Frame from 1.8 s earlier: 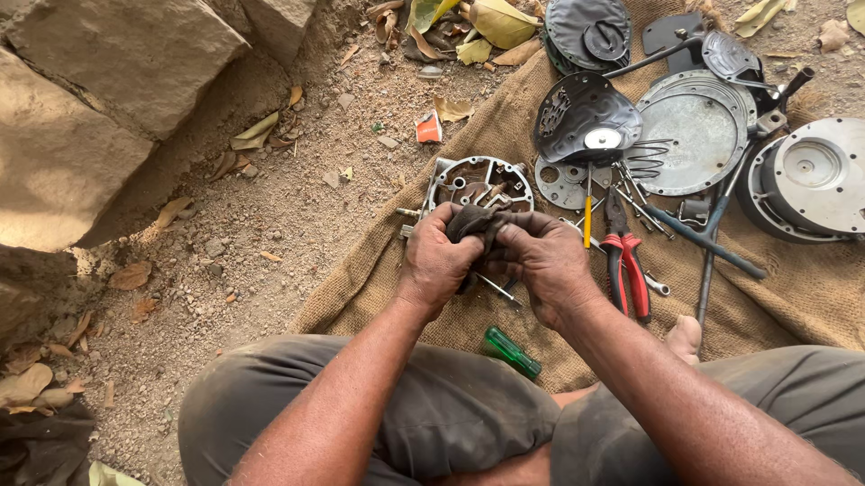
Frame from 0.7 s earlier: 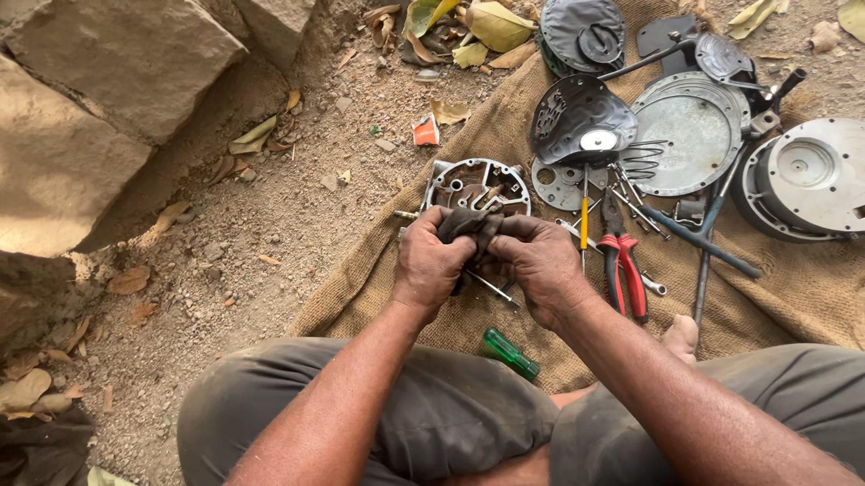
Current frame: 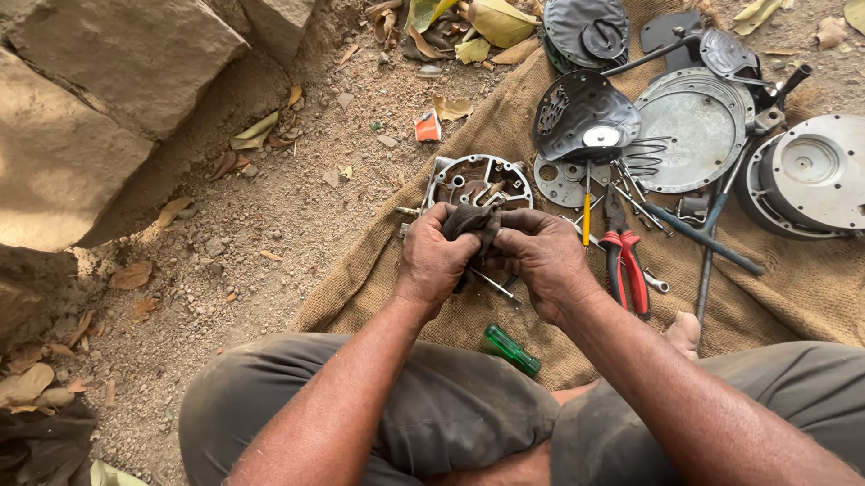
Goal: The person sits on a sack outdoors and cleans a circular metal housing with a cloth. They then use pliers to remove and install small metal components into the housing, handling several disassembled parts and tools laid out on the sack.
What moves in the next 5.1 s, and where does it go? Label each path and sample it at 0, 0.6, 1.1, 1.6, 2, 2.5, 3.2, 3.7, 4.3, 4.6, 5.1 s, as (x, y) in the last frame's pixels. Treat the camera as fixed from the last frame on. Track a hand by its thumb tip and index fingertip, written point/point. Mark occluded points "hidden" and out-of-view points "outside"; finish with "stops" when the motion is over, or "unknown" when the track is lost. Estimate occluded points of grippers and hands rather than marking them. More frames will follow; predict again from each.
dark cloth rag: (472, 227) (473, 228) (473, 229) (476, 227) (472, 228) (495, 268) (485, 297) (463, 261) (655, 144) (661, 137) (661, 137)
small black metal lever: hidden hidden hidden hidden hidden hidden hidden hidden (519, 272) (515, 279) (570, 181)
small dark metal valve piece: hidden hidden hidden hidden hidden (510, 201) (500, 214) (441, 193) (438, 189) (448, 197) (474, 203)
left hand: (480, 236)/(474, 225) (477, 240)/(473, 227) (475, 238)/(473, 226) (478, 244)/(476, 230) (477, 237)/(474, 227) (490, 289)/(477, 266) (489, 215)/(497, 213) (430, 191)/(431, 187) (430, 188)/(433, 191) (437, 197)/(442, 190) (460, 204)/(469, 196)
right hand: (495, 231)/(490, 224) (497, 225)/(495, 223) (494, 232)/(490, 225) (496, 232)/(493, 226) (494, 230)/(489, 228) (524, 203)/(516, 192) (503, 219)/(505, 203) (490, 267)/(487, 254) (538, 250)/(538, 241) (520, 283)/(523, 252) (554, 196)/(556, 166)

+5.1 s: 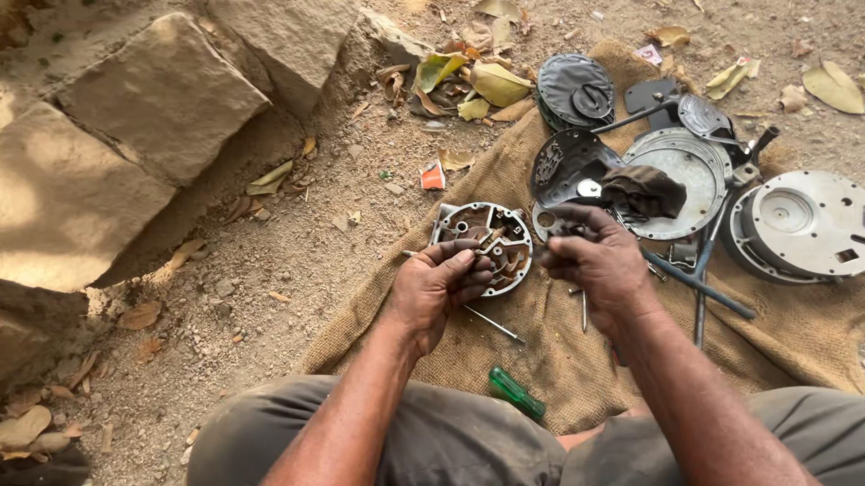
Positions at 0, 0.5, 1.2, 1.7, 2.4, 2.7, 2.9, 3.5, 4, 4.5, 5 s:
circular metal housing: (484, 248) (484, 248) (484, 248) (484, 248) (484, 248) (484, 248) (484, 248) (484, 248) (491, 251) (498, 221) (490, 228)
small black metal lever: (568, 232) (499, 249) (491, 254) (517, 254) hidden hidden hidden hidden hidden hidden hidden
small dark metal valve piece: (478, 251) (476, 247) (474, 244) (474, 245) (430, 230) (410, 224) (403, 222) hidden hidden hidden hidden
left hand: (465, 252)/(474, 245) (465, 246)/(471, 243) (462, 242)/(468, 238) (461, 246)/(461, 238) (419, 229)/(420, 222) (397, 217)/(408, 224) (392, 216)/(408, 230) (401, 226)/(410, 235) (404, 246)/(411, 261) (393, 217)/(405, 225) (390, 222)/(401, 234)
right hand: (553, 245)/(554, 218) (516, 250)/(526, 238) (502, 266)/(502, 249) (517, 247)/(515, 233) (586, 248)/(588, 236) (575, 255)/(580, 244) (516, 305)/(531, 285) (517, 329)/(517, 324) (529, 283)/(534, 267) (541, 245)/(532, 220) (526, 262)/(524, 239)

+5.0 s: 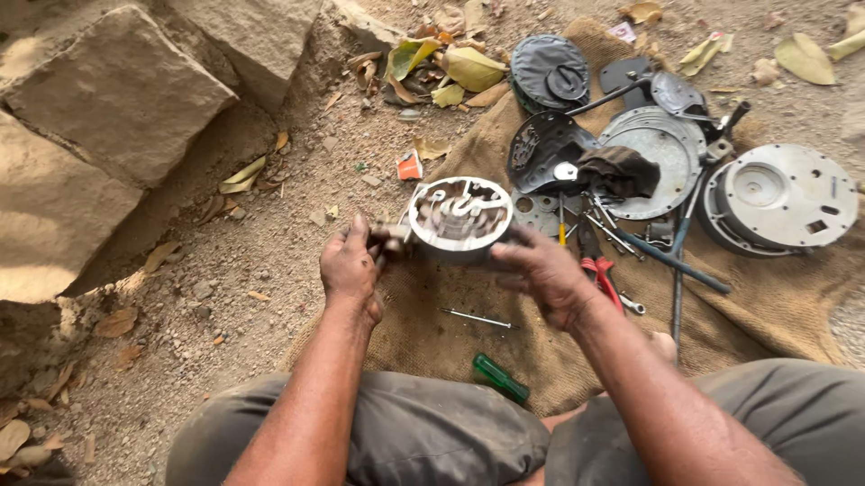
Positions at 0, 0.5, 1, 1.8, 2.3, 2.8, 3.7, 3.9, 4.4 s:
dark cloth rag: (619, 173) (619, 173) (619, 173) (619, 173) (619, 173) (602, 147) (715, 134) stops
red-handled pliers: (596, 270) (596, 270) (612, 265) (649, 259) (635, 262) stops
yellow screwdriver: (562, 234) (562, 234) (562, 234) (562, 234) (568, 256) stops
black rubber diaphragm with metal disc: (550, 154) (550, 154) (550, 154) (550, 154) (550, 154) (550, 154) (556, 153) (566, 161) (622, 100)
left hand: (358, 216)/(371, 227) (372, 216)/(389, 226) (435, 207)/(437, 204) (426, 203)/(430, 198) (420, 198)/(425, 194) (419, 195)/(425, 191) (424, 197)/(428, 192) (424, 197)/(430, 193) (430, 202)/(437, 197)
right hand: (497, 251)/(496, 227) (605, 217)/(616, 211) (596, 272)/(606, 245) (637, 269)/(632, 251) (575, 244)/(566, 235) (590, 199)/(588, 183) (578, 191)/(577, 160) (604, 156)/(601, 162) (644, 106)/(640, 103)

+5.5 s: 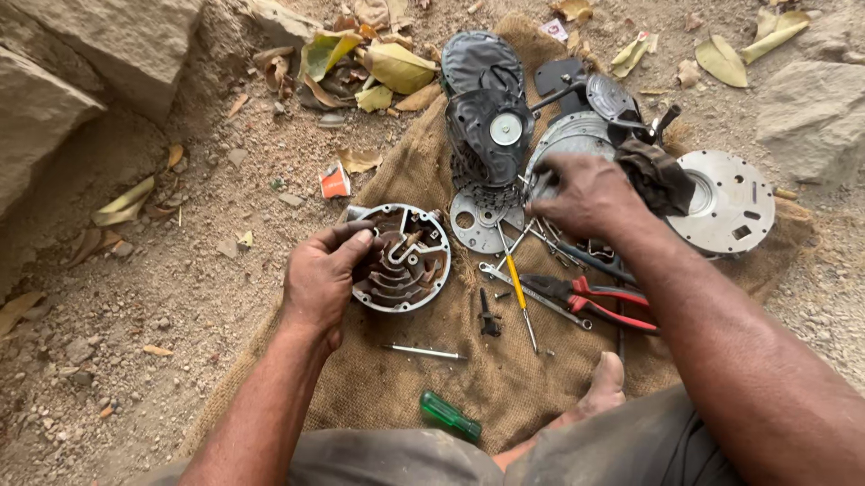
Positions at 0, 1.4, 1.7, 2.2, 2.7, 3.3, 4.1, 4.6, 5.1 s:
yellow screwdriver: (516, 282) (516, 282) (516, 282) (516, 282) (516, 282) (562, 272) (569, 267) (574, 263) (582, 256)
silver ring wrench: (537, 297) (537, 297) (537, 297) (537, 297) (537, 297) (541, 294) (534, 299) (557, 272) hidden
wire coil spring: (545, 209) (545, 209) (543, 200) (539, 180) (534, 156) (536, 198) stops
right hand: (534, 210)/(540, 177) (496, 310)/(481, 293) (515, 300)/(500, 282) (541, 271)/(529, 225) (532, 188)/(540, 152) (552, 232)/(541, 227) (517, 245)/(534, 243) (528, 229)/(536, 223) (545, 193)/(532, 183)

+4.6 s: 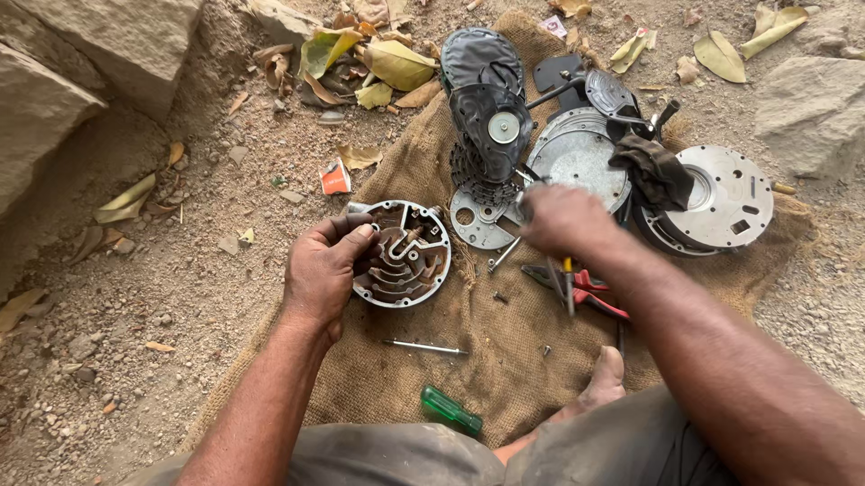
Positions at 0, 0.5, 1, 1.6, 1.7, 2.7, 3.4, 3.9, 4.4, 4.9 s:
green screwdriver handle: (451, 409) (451, 409) (451, 409) (451, 409) (451, 409) (451, 409) (451, 409) (451, 409) (451, 409) (438, 428)
yellow screwdriver: (568, 263) (577, 256) (586, 249) stops
silver ring wrench: (551, 273) hidden hidden hidden hidden (541, 250) stops
long steel bolt: (504, 254) (504, 254) (492, 267) hidden hidden hidden hidden hidden (525, 263) (525, 263)
left hand: (364, 231)/(368, 223) (361, 230)/(365, 221) (360, 231)/(364, 223) (362, 227)/(366, 220) (363, 228)/(367, 221) (363, 226)/(367, 219) (355, 224)/(359, 215) (361, 223)/(370, 217) (346, 219)/(365, 234) (310, 205)/(335, 222)
right hand: (522, 231)/(530, 224) (538, 195)/(525, 185) (505, 256)/(499, 257) (486, 271)/(497, 270) (494, 267)/(502, 269) (504, 298)/(492, 289) (502, 272)/(494, 272) (513, 267)/(505, 266) (503, 211)/(498, 196) (439, 429)/(462, 400)

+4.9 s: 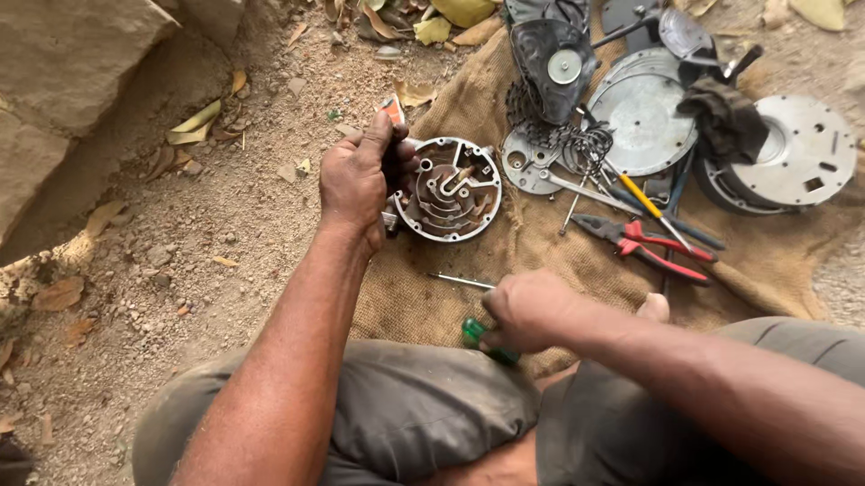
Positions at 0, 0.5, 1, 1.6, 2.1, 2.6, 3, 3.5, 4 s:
green screwdriver handle: (488, 340) (505, 320) (491, 304) stops
steel screwdriver shaft: (464, 281) (464, 281) (464, 281) (470, 280) (496, 212) (555, 222) stops
wire coil spring: (585, 149) (585, 149) (585, 149) (585, 149) (585, 149) (585, 149) (585, 149) (605, 132) (559, 199)
left hand: (380, 112)/(402, 134) (389, 110)/(409, 130) (385, 112)/(403, 130) (408, 132)/(414, 124) (421, 141)/(434, 145) (444, 157)/(453, 164) (436, 156)/(446, 163) stops
right hand: (486, 346)/(510, 324) (508, 308)/(518, 274) (527, 232)/(529, 234) (497, 296)/(500, 282) (542, 213)/(534, 205) (618, 165)/(613, 148) (663, 140)/(664, 126) (610, 160)/(615, 122) (631, 136)/(627, 124)

